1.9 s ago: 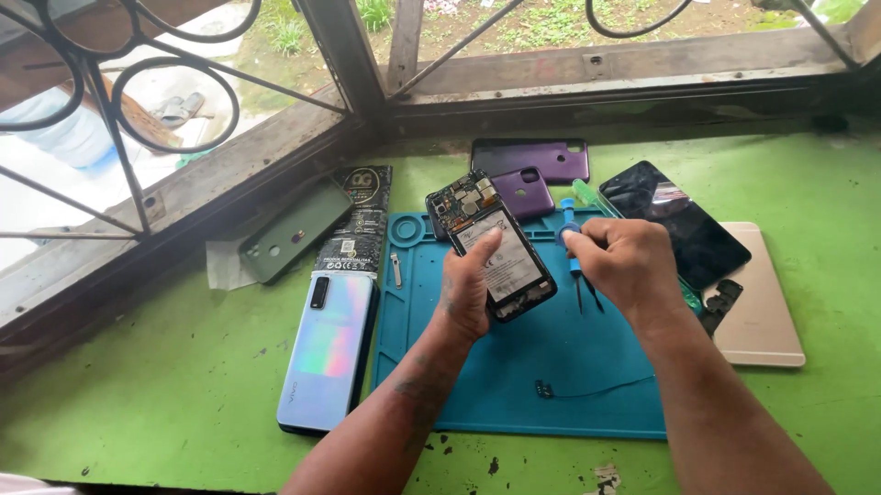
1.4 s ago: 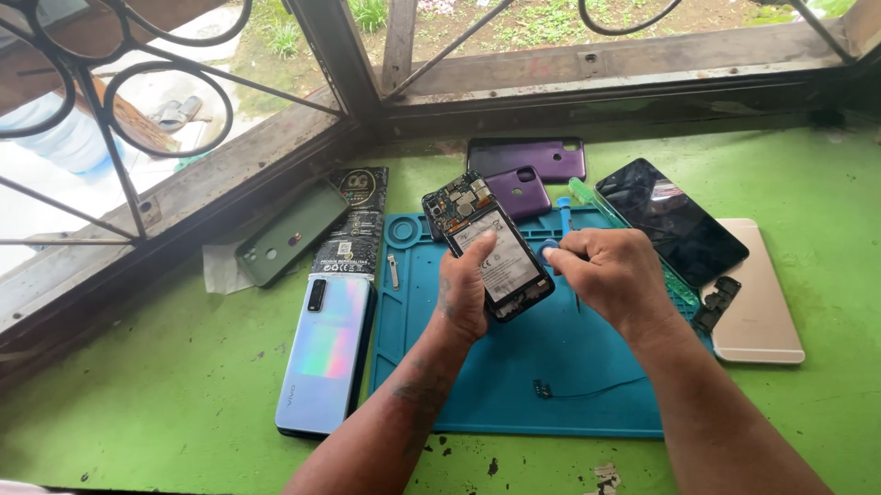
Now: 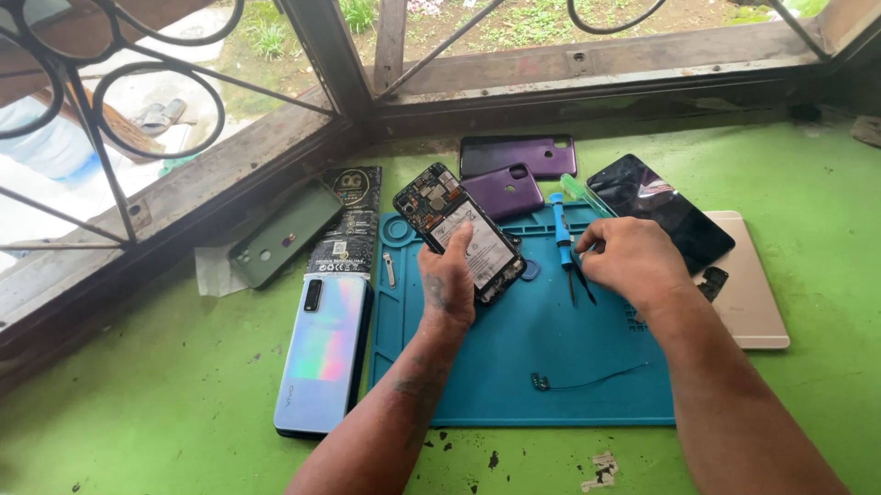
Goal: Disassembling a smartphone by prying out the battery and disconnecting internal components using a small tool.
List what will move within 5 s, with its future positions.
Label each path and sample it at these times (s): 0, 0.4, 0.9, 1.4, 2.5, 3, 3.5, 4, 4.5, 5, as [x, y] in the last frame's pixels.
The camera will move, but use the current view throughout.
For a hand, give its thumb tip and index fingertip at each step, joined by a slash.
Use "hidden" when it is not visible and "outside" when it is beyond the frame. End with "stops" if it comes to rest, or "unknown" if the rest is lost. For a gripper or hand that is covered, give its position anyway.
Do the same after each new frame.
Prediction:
opened smartphone chassis: [460, 232] [460, 233] [462, 233] [475, 242] stops
black tweezers: [582, 278] [572, 254] [575, 234] [579, 209] [553, 222] [550, 224] stops
left hand: [469, 225]/[467, 218] [485, 223]/[482, 214] [481, 222]/[481, 214] [483, 229]/[486, 223] [494, 233]/[486, 224] [491, 233]/[483, 225] [488, 230]/[480, 221] [491, 233]/[480, 225] [482, 232]/[475, 227] [482, 230]/[477, 226]
right hand: [592, 259]/[578, 250] [574, 268]/[577, 259] [559, 273]/[580, 257] [584, 198]/[598, 199] [556, 215]/[558, 209] [548, 217]/[547, 216] [542, 222]/[540, 218] [544, 229]/[546, 221] [542, 231]/[538, 224] [543, 226]/[539, 221]

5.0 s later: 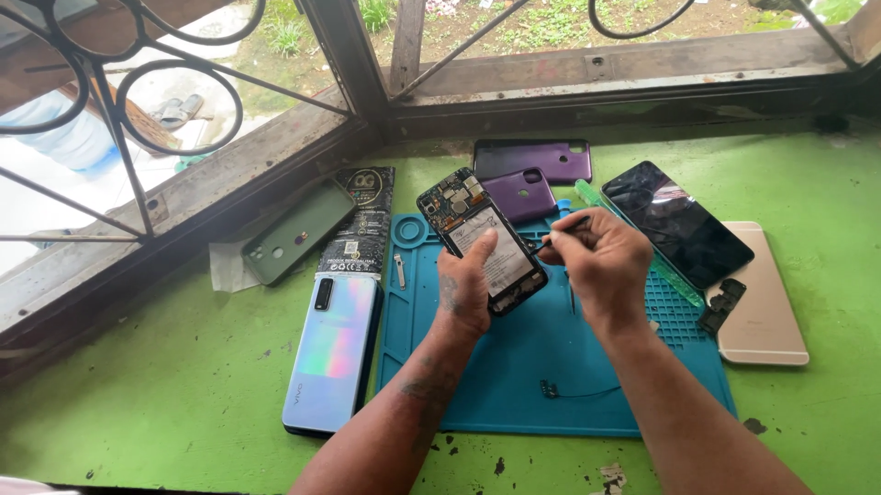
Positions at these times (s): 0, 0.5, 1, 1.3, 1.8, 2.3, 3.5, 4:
opened smartphone chassis: [483, 242] [480, 244] [479, 242] [473, 231] [476, 216] [505, 224] [545, 305] [538, 293]
white-labelled phone battery: [491, 252] [488, 255] [489, 252] [487, 234] [496, 218] [527, 224] [551, 287] [544, 276]
black tweezers: [562, 235] [560, 236] [565, 231] [570, 236] [573, 233] [580, 226] [579, 227] [602, 209]
left hand: [494, 235]/[488, 230] [486, 228]/[486, 227] [476, 227]/[482, 226] [463, 226]/[474, 224] [484, 234]/[491, 221] [563, 273]/[544, 227] [545, 293]/[556, 268] [539, 281]/[548, 255]
right hand: [555, 233]/[551, 227] [554, 236]/[556, 229] [564, 228]/[568, 220] [562, 232]/[564, 228] [562, 236]/[567, 213] [581, 221]/[588, 196] [573, 227]/[578, 197] [588, 211]/[600, 183]

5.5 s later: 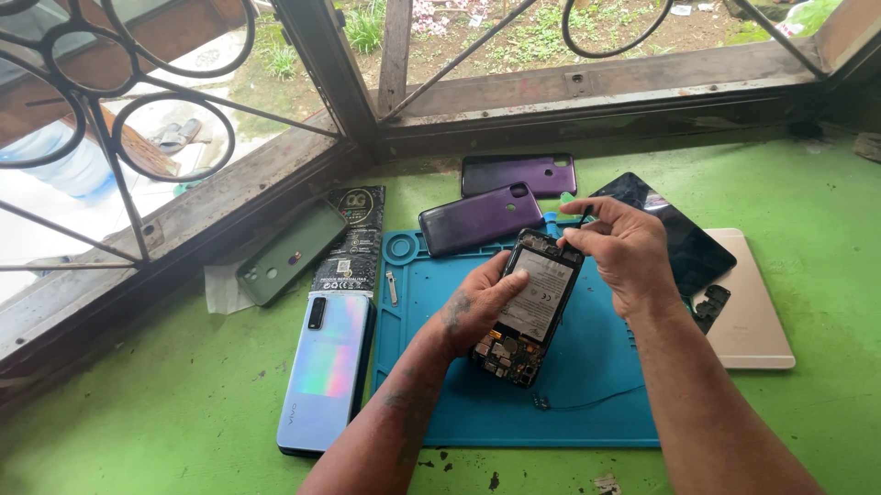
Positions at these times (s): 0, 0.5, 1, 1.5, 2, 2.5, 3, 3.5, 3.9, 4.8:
opened smartphone chassis: [527, 308] [528, 306] [515, 287] [498, 271] [502, 273] [504, 272] [503, 273] [473, 259] [475, 259] [487, 262]
white-labelled phone battery: [535, 294] [535, 292] [518, 272] [497, 254] [502, 258] [503, 257] [502, 257] [469, 241] [472, 244] [485, 246]
blue pry pick: [528, 284] [528, 284] [528, 284] [528, 284] [528, 284] [528, 284] [528, 284] [528, 284] [529, 285] [558, 233]
left hand: [529, 273]/[541, 273] [528, 270]/[540, 266] [505, 254]/[517, 241] [475, 240]/[489, 226] [480, 238]/[502, 230] [484, 236]/[500, 220] [493, 248]/[496, 230] [462, 236]/[461, 215] [460, 236]/[463, 217] [475, 242]/[480, 217]
right hand: [559, 237]/[560, 205] [568, 233]/[571, 201] [589, 237]/[572, 213] [583, 257]/[571, 229] [557, 229]/[555, 219] [522, 247]/[522, 241] [526, 248]/[526, 245] [538, 256]/[537, 248] [534, 294]/[534, 270] [556, 233]/[556, 241]

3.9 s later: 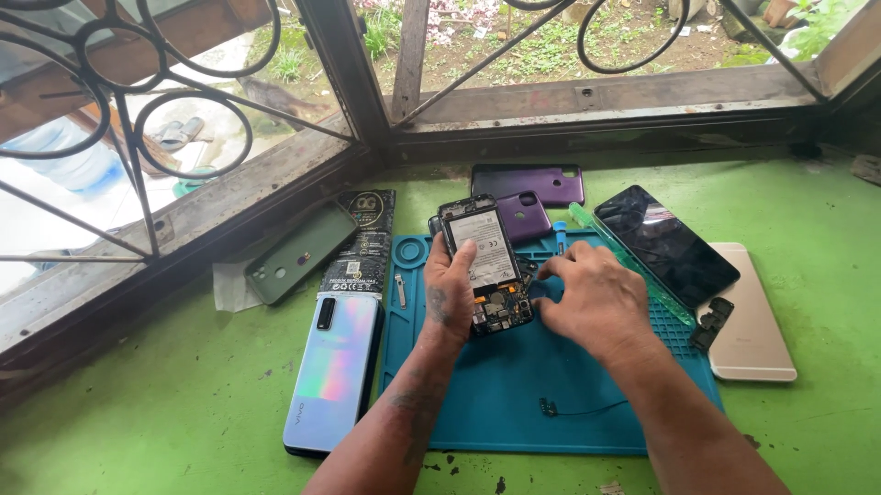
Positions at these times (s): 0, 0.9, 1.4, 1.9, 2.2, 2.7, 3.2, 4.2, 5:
opened smartphone chassis: [486, 265] [498, 268] [516, 280] stops
white-labelled phone battery: [483, 250] [497, 253] [517, 266] [520, 268] [521, 270] [524, 272] [520, 268] stops
blue pry pick: [538, 293] [570, 242] [557, 235] [559, 230] [561, 224] [563, 227] [558, 234] [553, 238] hidden
left hand: [472, 242]/[475, 223] [488, 248]/[493, 224] [513, 258]/[517, 234] [515, 258]/[520, 237] [517, 258]/[523, 239] [517, 259]/[526, 242] [516, 261]/[521, 239] [514, 259]/[522, 239] [508, 255]/[515, 243]
right hand: [542, 302]/[542, 278] [566, 242]/[566, 250] [561, 233]/[554, 243] [562, 232]/[555, 237] [566, 226]/[559, 231] [567, 226]/[563, 242] [559, 240]/[552, 251] [553, 242]/[548, 245] [535, 251]/[540, 271]

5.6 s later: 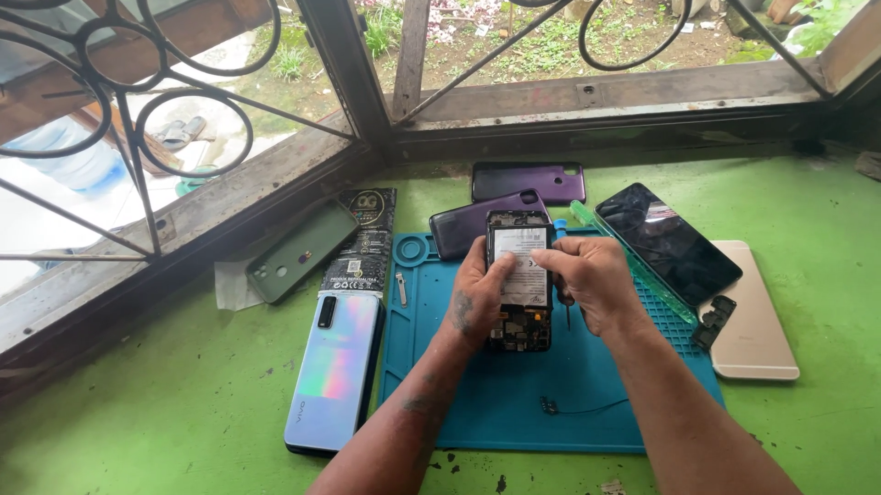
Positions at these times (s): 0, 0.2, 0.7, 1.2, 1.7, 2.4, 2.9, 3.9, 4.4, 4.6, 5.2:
white-labelled phone battery: [520, 267] [523, 267] [526, 267] [559, 246] [583, 272] [577, 273] [587, 272] [609, 267] stops
blue pry pick: hidden hidden hidden hidden hidden hidden hidden hidden [645, 237] [644, 236] [668, 204]
left hand: [514, 254]/[521, 247] [518, 256]/[523, 247] [507, 249]/[523, 243] [485, 255]/[498, 244] [486, 245]/[509, 234] [488, 247]/[508, 232] [486, 245]/[507, 233] [483, 240]/[504, 238] [494, 245]/[511, 237] [490, 245]/[508, 238] [480, 246]/[501, 234]
right hand: [525, 252]/[548, 278] [537, 252]/[554, 278] [539, 256]/[542, 266] [569, 227]/[575, 232] [591, 261]/[596, 256] [592, 255]/[598, 271] [604, 254]/[611, 272] [631, 248]/[648, 270] [630, 242]/[643, 262] [634, 239]/[641, 257] [658, 204]/[653, 220]

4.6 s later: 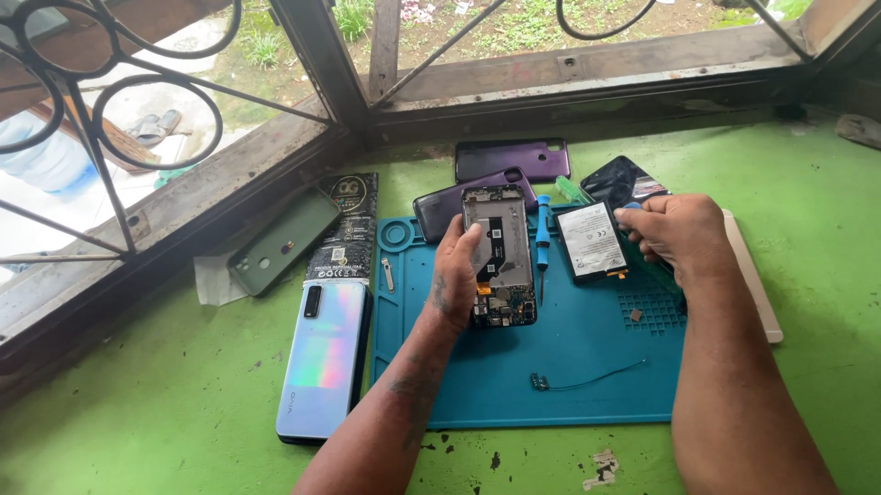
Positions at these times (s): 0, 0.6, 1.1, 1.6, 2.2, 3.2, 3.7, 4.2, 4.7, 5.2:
opened smartphone chassis: [498, 257] [495, 249] [501, 251] [496, 241] [520, 234] [558, 272] [547, 261] [521, 244] [516, 243] [531, 244]
blue pry pick: [630, 209] [653, 174] [573, 183] [523, 234] [553, 211] [582, 216] [575, 213] [562, 216] [554, 217] [567, 208]
left hand: [475, 225]/[493, 217] [465, 227]/[486, 214] [479, 228]/[497, 208] [461, 229]/[478, 203] [466, 226]/[480, 212] [497, 243]/[515, 222] [496, 258]/[501, 213] [465, 252]/[453, 189] [461, 248]/[451, 189] [472, 246]/[465, 193]
right hand: [621, 212]/[628, 230] [642, 174]/[639, 191] [573, 188]/[580, 196] [523, 236]/[523, 237] [538, 215]/[546, 219] [579, 225]/[575, 228] [570, 219]/[564, 224] [553, 219]/[550, 223] [546, 221]/[546, 228] [562, 211]/[562, 212]

